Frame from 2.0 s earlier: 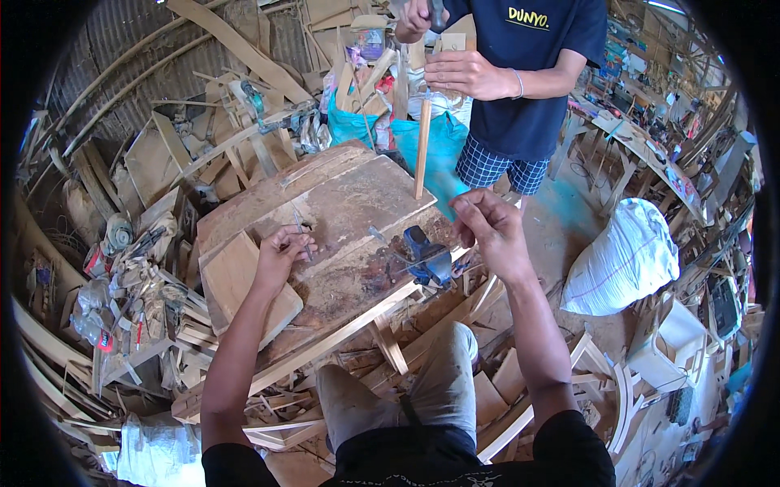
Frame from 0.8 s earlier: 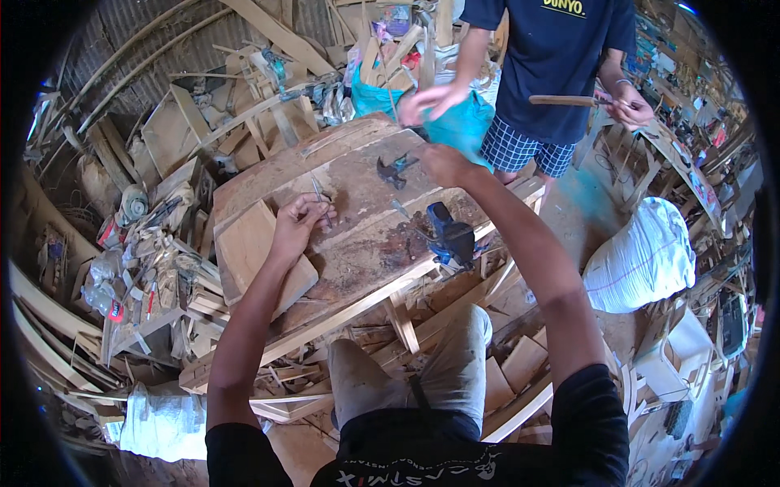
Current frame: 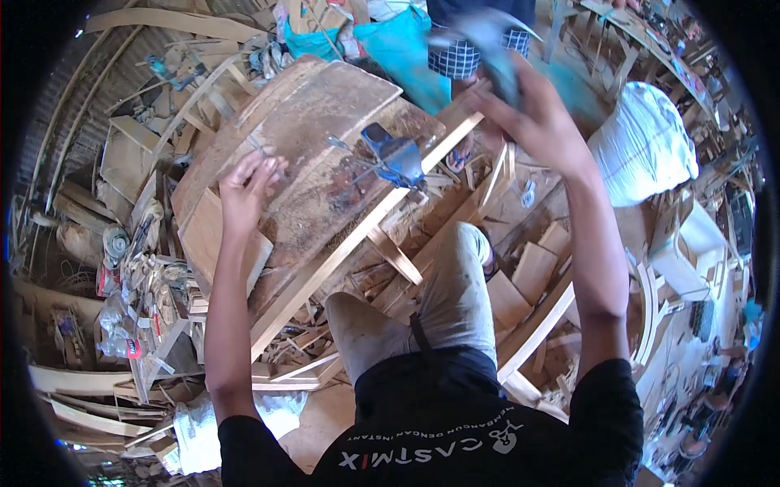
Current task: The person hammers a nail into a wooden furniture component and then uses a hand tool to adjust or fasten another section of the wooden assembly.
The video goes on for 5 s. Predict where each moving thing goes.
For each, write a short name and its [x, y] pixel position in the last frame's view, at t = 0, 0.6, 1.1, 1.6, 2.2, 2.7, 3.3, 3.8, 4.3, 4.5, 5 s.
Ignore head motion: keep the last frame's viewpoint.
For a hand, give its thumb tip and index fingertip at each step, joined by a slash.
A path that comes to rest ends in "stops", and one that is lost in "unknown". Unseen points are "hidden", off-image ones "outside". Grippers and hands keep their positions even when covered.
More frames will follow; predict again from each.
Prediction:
claw hammer with blue-black handle: [497, 58] [564, 239] [569, 230] [567, 219] [508, 132] [511, 128] [554, 199] [547, 164] [513, 118] [504, 118] [530, 146]
thin metal rod: [264, 155] [410, 102] [417, 101] [425, 112] [430, 120] [428, 119] [415, 110] [421, 122] [420, 124] [418, 128] [393, 114]
left hand: [268, 162]/[272, 153] [414, 108]/[420, 100] [419, 112]/[425, 101] [424, 124]/[431, 116] [420, 132]/[428, 121] [420, 132]/[428, 123] [408, 127]/[414, 120] [411, 136]/[418, 127] [410, 138]/[416, 126] [411, 138]/[417, 127] [400, 132]/[403, 126]
right hand: [474, 95]/[478, 77] [555, 255]/[551, 250] [557, 240]/[555, 232] [557, 227]/[558, 208] [498, 157]/[513, 129] [499, 146]/[512, 134] [538, 206]/[538, 210] [521, 179]/[528, 172] [494, 141]/[511, 129] [491, 143]/[508, 127] [514, 161]/[520, 155]

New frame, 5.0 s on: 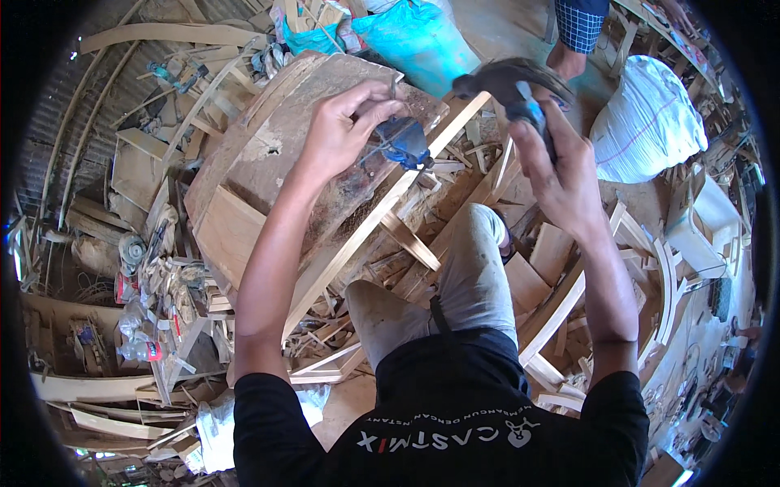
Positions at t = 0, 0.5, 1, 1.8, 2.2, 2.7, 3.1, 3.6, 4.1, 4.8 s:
claw hammer with blue-black handle: [522, 103] [517, 122] [481, 110] [483, 94] [510, 166] [479, 263] [440, 258] [300, 182] [282, 181] [282, 181]
thin metal rod: [392, 95] [414, 112] [412, 116] [410, 109] [304, 111] [173, 234] [208, 215] [278, 183] [386, 149] [387, 152]
left hand: [400, 112]/[403, 106] [405, 125]/[412, 113] [401, 127]/[409, 117] [402, 127]/[409, 119] [308, 128]/[309, 121] [179, 246]/[174, 243] [180, 327]/[179, 327] [179, 230]/[176, 218] [369, 169]/[364, 157] [364, 170]/[365, 164]
right hand: [513, 127]/[520, 122] [511, 144]/[519, 139] [483, 133]/[494, 111] [472, 132]/[485, 110] [524, 172]/[518, 194] [479, 274]/[475, 252] [443, 276]/[442, 251] [305, 202]/[309, 173] [418, 179]/[403, 181] [460, 162]/[450, 155]

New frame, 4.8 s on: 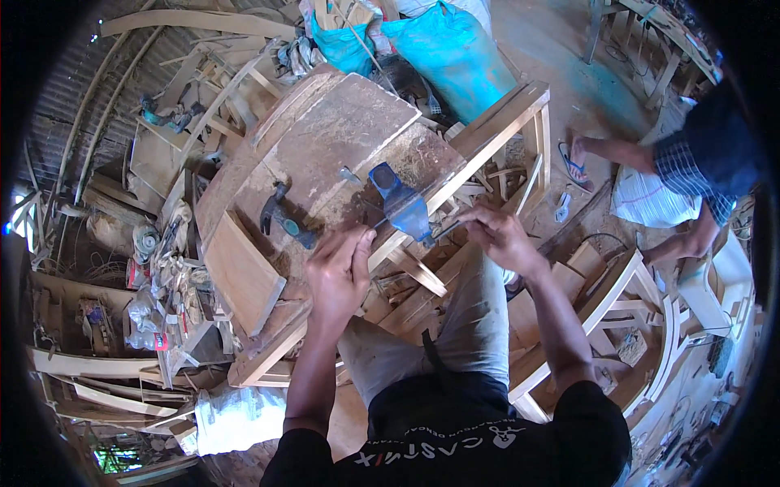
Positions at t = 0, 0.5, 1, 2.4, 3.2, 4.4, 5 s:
thin metal rod: [390, 217] [433, 187] [480, 157] hidden hidden hidden [344, 260]
small blue bench vise: [403, 206] [411, 215] [412, 205] [403, 283] [180, 319] [161, 345] [161, 345]
left hand: [364, 235]/[366, 228] [398, 180]/[408, 182] [418, 178]/[426, 185] [339, 238]/[360, 251] [158, 299]/[163, 300] [270, 289]/[261, 264] [325, 300]/[349, 305]
right hand: [471, 222]/[462, 214] [408, 189]/[402, 211] [393, 207]/[384, 201] [494, 282]/[467, 268] [340, 251]/[342, 227] [307, 286]/[312, 278] [369, 177]/[359, 193]

